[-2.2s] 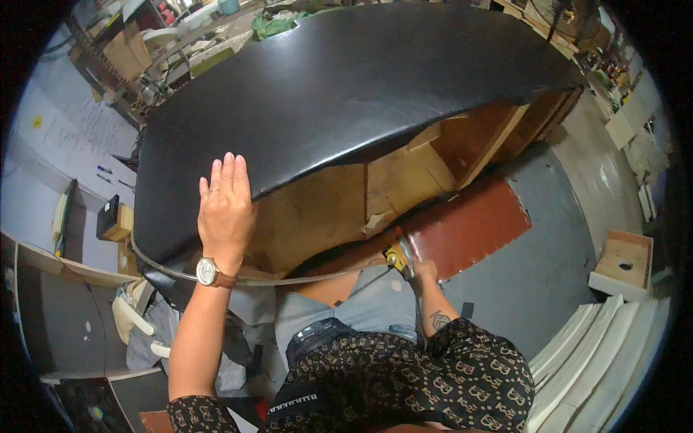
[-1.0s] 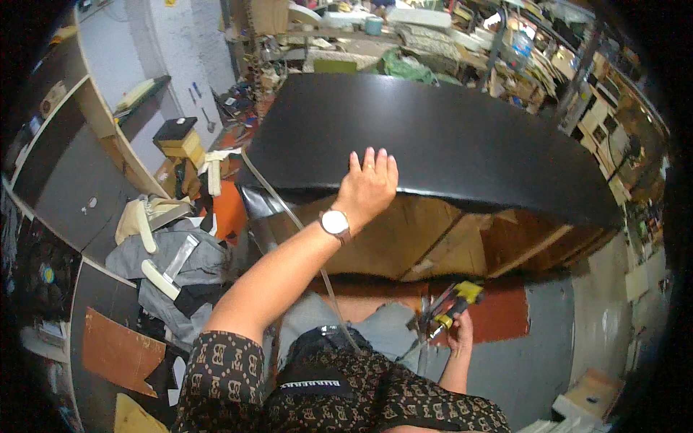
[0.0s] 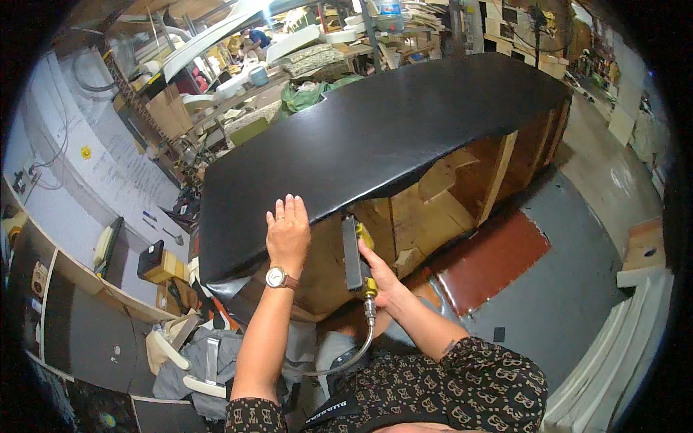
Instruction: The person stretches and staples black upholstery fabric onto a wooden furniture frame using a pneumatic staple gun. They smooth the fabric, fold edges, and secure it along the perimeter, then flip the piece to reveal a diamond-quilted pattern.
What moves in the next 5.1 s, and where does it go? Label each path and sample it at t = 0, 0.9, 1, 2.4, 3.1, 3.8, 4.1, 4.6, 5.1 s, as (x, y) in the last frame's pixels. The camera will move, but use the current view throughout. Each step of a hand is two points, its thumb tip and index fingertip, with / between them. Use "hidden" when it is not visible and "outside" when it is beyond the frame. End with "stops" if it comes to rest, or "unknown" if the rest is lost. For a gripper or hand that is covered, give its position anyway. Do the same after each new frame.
yellow pneumatic staple gun: (356, 252) (449, 239) (445, 234) (400, 254) (363, 277) (372, 269) (365, 284) (356, 287) (322, 299)
black upholstery fabric with grey backing: (230, 294) (256, 296) (253, 292) (230, 294) (230, 294) (269, 280) (280, 286) (262, 312) (235, 324)
left hand: (299, 218)/(295, 198) (373, 193)/(378, 214) (378, 198)/(379, 226) (272, 268)/(283, 271) (243, 293)/(230, 293) (272, 258)/(286, 269) (313, 276)/(290, 273) (249, 277)/(239, 280) (226, 319)/(213, 318)
right hand: (364, 241)/(353, 256) (442, 246)/(438, 264) (439, 242)/(430, 252) (412, 255)/(385, 247) (361, 303)/(351, 282) (374, 298)/(362, 278) (371, 308)/(356, 289) (360, 310)/(350, 297) (329, 327)/(324, 314)

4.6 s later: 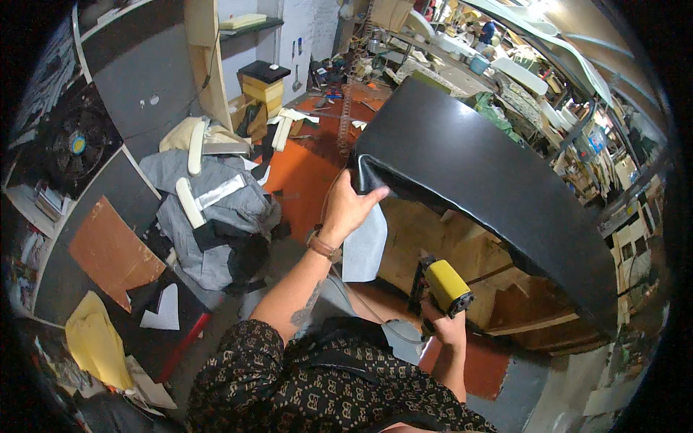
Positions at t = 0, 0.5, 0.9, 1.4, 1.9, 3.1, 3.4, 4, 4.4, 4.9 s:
yellow pneumatic staple gun: (442, 288) (425, 272) (439, 278) (443, 280) (435, 287) (450, 280) (372, 243) (370, 226) (370, 234) (365, 217)
black upholstery fabric with grey backing: (366, 225) (346, 212) (326, 206) (332, 197) (324, 207) (389, 216) (389, 209) (381, 190) (359, 203) (354, 189)
left hand: (384, 189)/(366, 178) (327, 194)/(321, 180) (343, 181)/(373, 191) (348, 157)/(367, 175) (348, 166)/(370, 182) (415, 208)/(403, 223) (410, 226)/(400, 227) (384, 174)/(367, 193) (368, 186)/(357, 207) (364, 187)/(359, 204)
right hand: (425, 305)/(428, 288) (406, 296)/(410, 283) (418, 297)/(423, 278) (424, 298)/(429, 287) (415, 308)/(420, 289) (431, 302)/(436, 285) (384, 268)/(386, 234) (373, 248)/(385, 217) (375, 259)/(383, 229) (368, 246)/(382, 212)

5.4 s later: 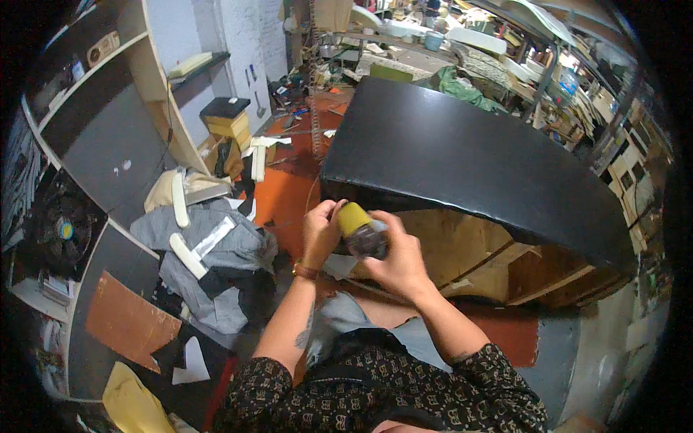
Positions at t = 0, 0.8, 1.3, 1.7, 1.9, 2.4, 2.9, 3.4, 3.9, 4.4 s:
yellow pneumatic staple gun: (360, 229) (404, 252) (407, 254) (448, 289) (440, 296) (422, 283) (408, 248) (442, 252) (470, 340) (459, 351)
black upholstery fabric with grey backing: (337, 201) (361, 231) (370, 230) (380, 225) (376, 228) (366, 236) (340, 216) (346, 214) (359, 234) (371, 230)
left hand: (346, 208)/(342, 212) (374, 196)/(367, 152) (378, 196)/(372, 168) (373, 203)/(387, 215) (370, 193)/(383, 215) (371, 209)/(375, 242) (366, 199)/(359, 222) (373, 195)/(364, 222) (345, 330)/(331, 322) (376, 289)/(363, 291)
right hand: (363, 254)/(375, 219) (402, 238)/(384, 250) (411, 240)/(397, 250) (458, 271)/(433, 283) (444, 274)/(416, 297) (423, 265)/(401, 292) (404, 234)/(392, 254) (431, 245)/(419, 259) (486, 334)/(472, 331) (466, 356)/(463, 357)

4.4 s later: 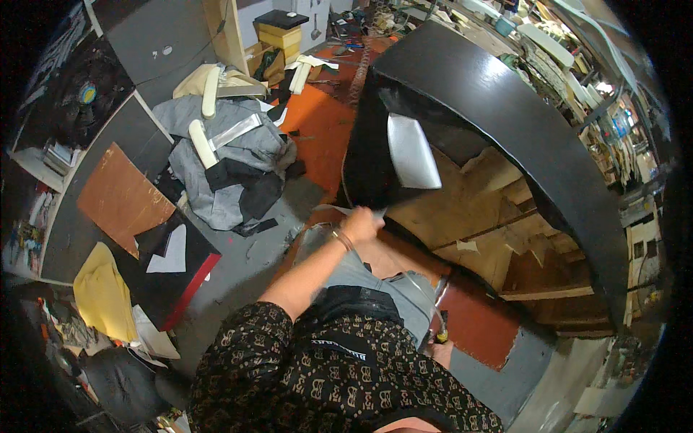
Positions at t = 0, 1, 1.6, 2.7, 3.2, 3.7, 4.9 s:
yellow pneumatic staple gun: (440, 323) (448, 303) (448, 303) hidden hidden hidden (446, 304)
black upholstery fabric with grey backing: (395, 162) (412, 181) (406, 174) (404, 139) (410, 142) (421, 138) (349, 178)
left hand: (383, 220)/(369, 220) (388, 226)/(384, 214) (371, 197)/(359, 173) (366, 173)/(357, 158) (360, 165)/(355, 151) (373, 168)/(369, 153) (345, 204)/(348, 191)
right hand: (444, 332)/(440, 331) (404, 186)/(409, 174) (366, 189)/(374, 182) (358, 155)/(348, 142) (361, 143)/(362, 141) (368, 151)/(369, 141) (450, 299)/(444, 304)

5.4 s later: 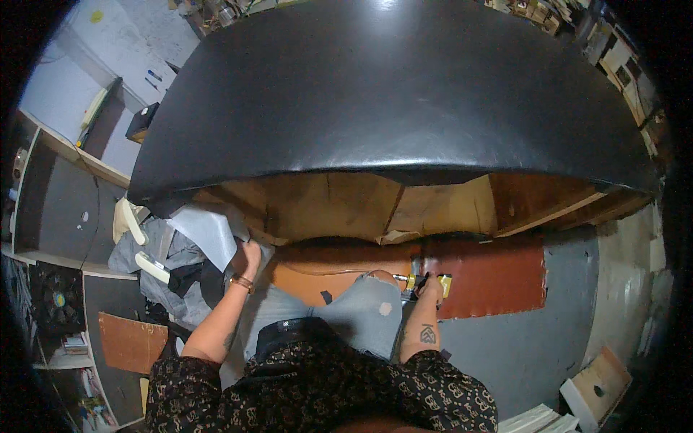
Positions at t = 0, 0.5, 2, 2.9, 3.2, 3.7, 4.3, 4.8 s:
yellow pneumatic staple gun: (431, 281) (424, 260) (324, 259) (192, 242) (226, 251) (287, 271) (293, 287) (284, 284)
black upholstery fabric with grey backing: (209, 233) (238, 203) (241, 217) (255, 182) (275, 198) (309, 191) (321, 196) (331, 207)
left hand: (255, 239)/(242, 239) (269, 205)/(260, 204) (262, 228)/(254, 217) (273, 230)/(273, 226) (276, 230)/(276, 224) (291, 250)/(289, 247) (318, 248)/(299, 234) (328, 269)/(326, 267)
right hand: (435, 272)/(430, 285) (408, 264)/(411, 261) (323, 278)/(331, 269) (229, 253)/(214, 216) (252, 260)/(249, 228) (299, 285)/(301, 264) (313, 295)/(311, 270) (305, 298)/(300, 270)

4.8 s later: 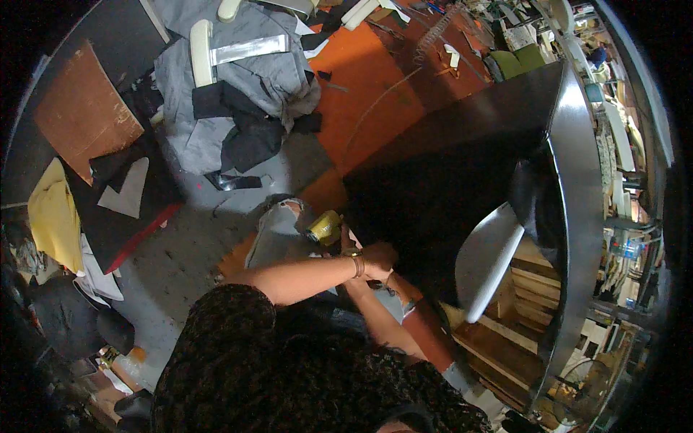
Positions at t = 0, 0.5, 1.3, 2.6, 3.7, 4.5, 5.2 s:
yellow pneumatic staple gun: (327, 228) (331, 207) (342, 208) (405, 192) (217, 200) outside hidden
black upholstery fabric with grey backing: (460, 254) (461, 275) (457, 251) (484, 258) stops
left hand: (389, 268)/(384, 263) (399, 264)/(399, 263) (417, 262)/(414, 261) (331, 227)/(316, 217) (171, 217)/(182, 211) outside (548, 78)/(535, 76)
right hand: (330, 257)/(349, 231) (327, 231)/(349, 206) (335, 231)/(362, 209) (381, 232)/(410, 184) (546, 261)/(566, 244) (549, 196)/(558, 216) (543, 244)/(532, 285)

